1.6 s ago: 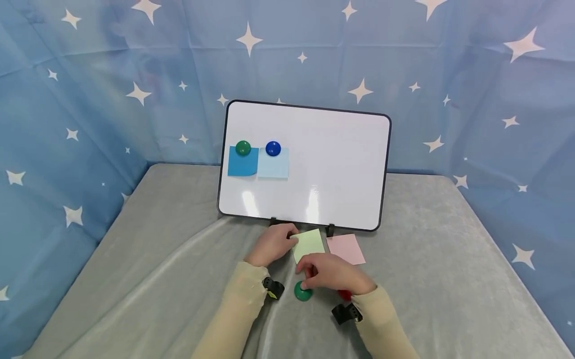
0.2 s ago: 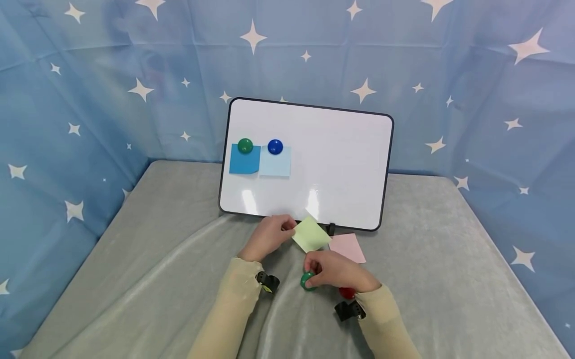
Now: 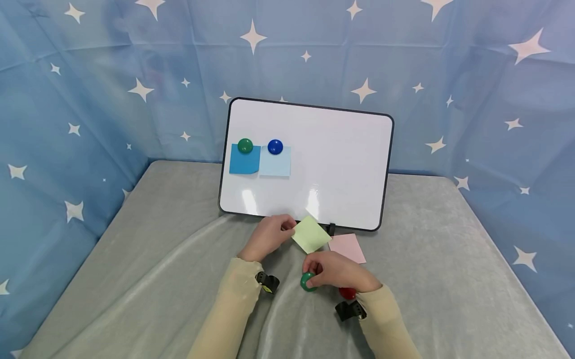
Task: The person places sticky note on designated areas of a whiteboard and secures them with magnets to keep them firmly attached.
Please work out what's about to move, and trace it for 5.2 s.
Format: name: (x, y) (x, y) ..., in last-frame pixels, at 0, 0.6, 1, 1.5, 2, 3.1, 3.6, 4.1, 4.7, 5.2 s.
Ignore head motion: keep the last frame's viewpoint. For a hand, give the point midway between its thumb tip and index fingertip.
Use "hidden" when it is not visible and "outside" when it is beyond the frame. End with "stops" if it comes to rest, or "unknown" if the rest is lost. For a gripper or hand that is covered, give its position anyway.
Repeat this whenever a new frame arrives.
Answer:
light green sticky note: (310, 234) (310, 230) (310, 227) (311, 220) (309, 213) (314, 201) (315, 184) (312, 170) (311, 165) (308, 162)
round green magnet: (308, 281) (307, 277) (308, 271) (309, 252) (310, 242) (319, 231) (320, 223) (320, 217) (320, 209) (321, 192)
left hand: (303, 230) (302, 227) (302, 225) (301, 220) (301, 213) (304, 198) (306, 183) (302, 170) (301, 167) (300, 166)
right hand: (314, 281) (313, 277) (315, 270) (316, 252) (319, 243) (328, 231) (329, 223) (329, 217) (328, 211) (330, 191)

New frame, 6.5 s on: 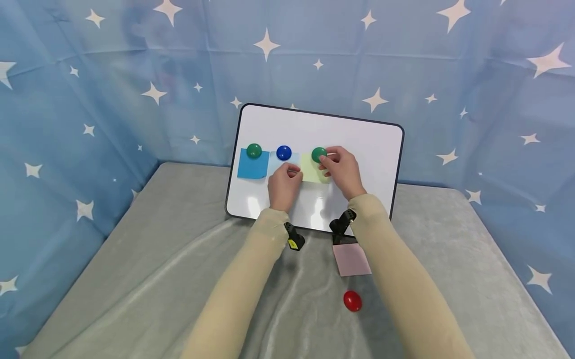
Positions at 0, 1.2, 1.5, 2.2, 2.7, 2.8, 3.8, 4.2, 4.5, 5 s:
left hand: (307, 172) (308, 171) (306, 170) (308, 182) (323, 197) (327, 199) (339, 224) (339, 229) (340, 233) (342, 240)
right hand: (328, 155) (328, 153) (331, 156) (332, 172) (347, 192) (349, 196) (370, 240) (365, 254) (366, 260) (365, 271)

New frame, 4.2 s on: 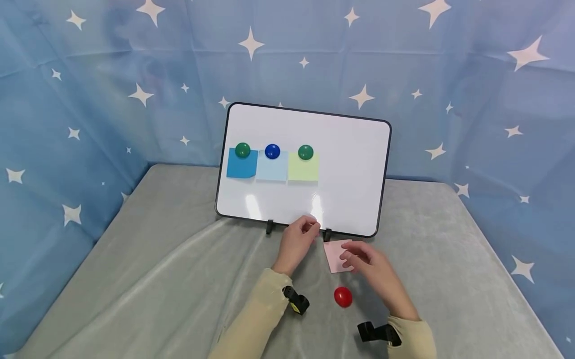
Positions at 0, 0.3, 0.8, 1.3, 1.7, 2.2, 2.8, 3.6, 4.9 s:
left hand: (327, 226) (328, 230) (330, 236) (332, 240) (332, 247) (332, 251) stops
right hand: (352, 250) (354, 256) (353, 267) (351, 274) (347, 278) (345, 290) (346, 295) (349, 293) (348, 289)

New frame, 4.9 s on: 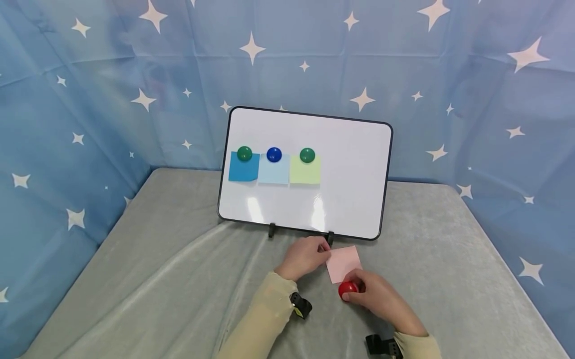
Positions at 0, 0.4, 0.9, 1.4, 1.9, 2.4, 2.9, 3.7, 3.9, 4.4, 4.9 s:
pink sticky note: (344, 263) (346, 250) (346, 234) (343, 217) (342, 197) (347, 181) (339, 174) stops
round red magnet: (348, 290) (346, 290) (346, 290) (348, 279) (350, 270) (354, 266) (360, 254) (360, 206) (356, 196) (348, 164) (339, 157)
left hand: (337, 255) (336, 246) (335, 232) (332, 218) (334, 204) (337, 189) (334, 186) stops
right hand: (351, 292) (350, 293) (351, 292) (353, 283) (356, 273) (361, 268) (367, 255) (370, 207) (366, 196) (359, 165) (350, 156)

